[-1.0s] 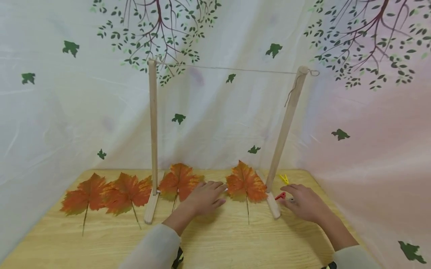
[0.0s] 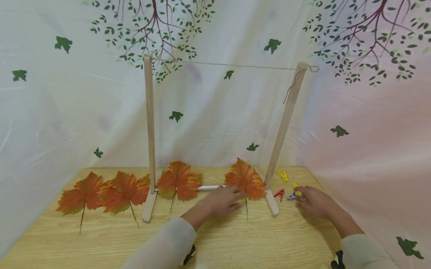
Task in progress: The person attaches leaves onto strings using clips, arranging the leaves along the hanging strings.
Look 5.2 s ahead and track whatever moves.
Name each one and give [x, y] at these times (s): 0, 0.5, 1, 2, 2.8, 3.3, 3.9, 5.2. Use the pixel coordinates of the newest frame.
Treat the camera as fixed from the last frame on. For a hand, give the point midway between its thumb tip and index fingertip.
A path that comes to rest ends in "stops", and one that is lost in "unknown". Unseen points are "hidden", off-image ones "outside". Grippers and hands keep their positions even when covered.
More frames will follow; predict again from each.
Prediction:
orange maple leaf: [245, 179] [245, 179] [245, 179] [244, 179] [252, 178] [256, 179] [252, 177] [259, 144]
gray clothespin: [292, 197] [292, 197] [293, 199] [295, 198] [296, 191] [293, 177] [300, 151] [307, 60]
left hand: [245, 201] [250, 206] [249, 208] [249, 202] [255, 189] [256, 177] [256, 160] [271, 112]
right hand: [295, 198] [292, 198] [291, 200] [292, 202] [293, 189] [291, 177] [299, 152] [306, 54]

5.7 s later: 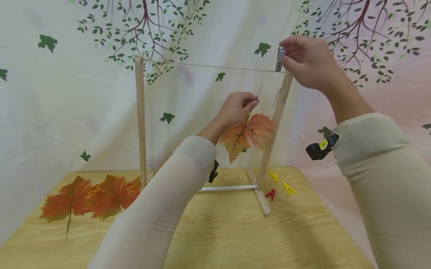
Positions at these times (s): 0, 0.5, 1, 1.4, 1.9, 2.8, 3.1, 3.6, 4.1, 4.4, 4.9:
orange maple leaf: [247, 134] [249, 133] [251, 132] [251, 131] [256, 128] [262, 127] [263, 125] [266, 125] [266, 124] [264, 124] [262, 122]
gray clothespin: [280, 59] [278, 59] [275, 62] [278, 59] [275, 63] [273, 69] [273, 69] [273, 69] [272, 69] stops
left hand: [259, 104] [261, 101] [262, 101] [263, 100] [267, 95] [270, 89] [271, 87] [272, 86] [271, 86] [270, 86] [248, 92]
right hand: [281, 51] [279, 50] [277, 52] [279, 50] [277, 55] [274, 60] [273, 61] [274, 60] [273, 61] [273, 61] [279, 59]

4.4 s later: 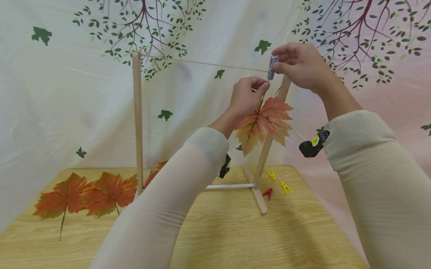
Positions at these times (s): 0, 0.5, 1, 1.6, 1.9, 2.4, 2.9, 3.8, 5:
orange maple leaf: [156, 172] [156, 172] [156, 172] [156, 172] [156, 172] [156, 172] [156, 172] [170, 181] [170, 180]
left hand: [269, 85] [247, 90] [216, 118] [190, 158] [178, 171] [170, 194] [164, 203] [172, 208] [175, 214]
right hand: [273, 59] [280, 57] [301, 69] [308, 119] [306, 141] [296, 166] [287, 183] [283, 193] [286, 197]

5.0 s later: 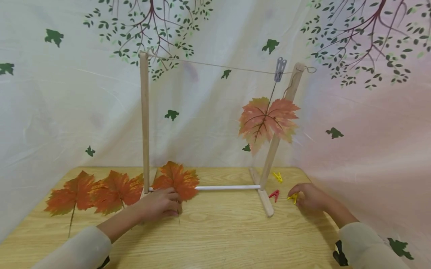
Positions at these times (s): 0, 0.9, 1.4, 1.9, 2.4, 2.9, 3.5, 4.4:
orange maple leaf: [176, 180] [175, 180] [175, 181] [176, 181] [190, 181] [185, 177] [189, 171] [205, 149]
yellow clothespin: [293, 197] [291, 201] [291, 200] [285, 197] [273, 194] [257, 186] [248, 173] [242, 131]
left hand: [180, 214] [183, 214] [186, 211] [189, 201] [189, 185] [187, 170] [195, 152] [215, 119]
right hand: [293, 200] [287, 204] [288, 202] [283, 198] [270, 195] [256, 188] [247, 174] [241, 134]

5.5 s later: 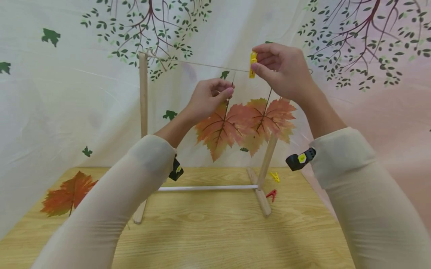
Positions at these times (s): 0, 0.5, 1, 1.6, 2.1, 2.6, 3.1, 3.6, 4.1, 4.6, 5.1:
orange maple leaf: [223, 129] [226, 129] [230, 127] [230, 126] [232, 125] [235, 123] [236, 122] [239, 122] [239, 122] [237, 124] [234, 122]
yellow clothespin: [253, 65] [252, 53] [249, 58] [249, 59] [249, 62] [248, 66] [248, 68] [248, 70] stops
left hand: [235, 90] [239, 91] [242, 91] [243, 91] [244, 90] [245, 87] [245, 85] [246, 84] [246, 85] [242, 88] [226, 96]
right hand: [253, 60] [253, 44] [250, 50] [251, 51] [250, 54] [250, 56] [249, 59] [248, 60] [247, 61] [249, 61] [260, 61]

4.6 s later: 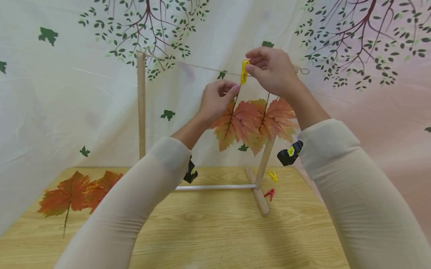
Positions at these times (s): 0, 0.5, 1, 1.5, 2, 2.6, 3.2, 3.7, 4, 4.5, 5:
orange maple leaf: [104, 186] [104, 186] [104, 186] [104, 186] [104, 186] [104, 186] [104, 186] [124, 182] stops
left hand: [240, 88] [223, 95] [200, 120] [187, 155] [173, 180] [151, 198] [131, 205] [126, 213] [128, 214] [129, 214] [130, 210]
right hand: [246, 61] [257, 61] [292, 68] [304, 111] [295, 146] [279, 178] [274, 197] [271, 198] stops

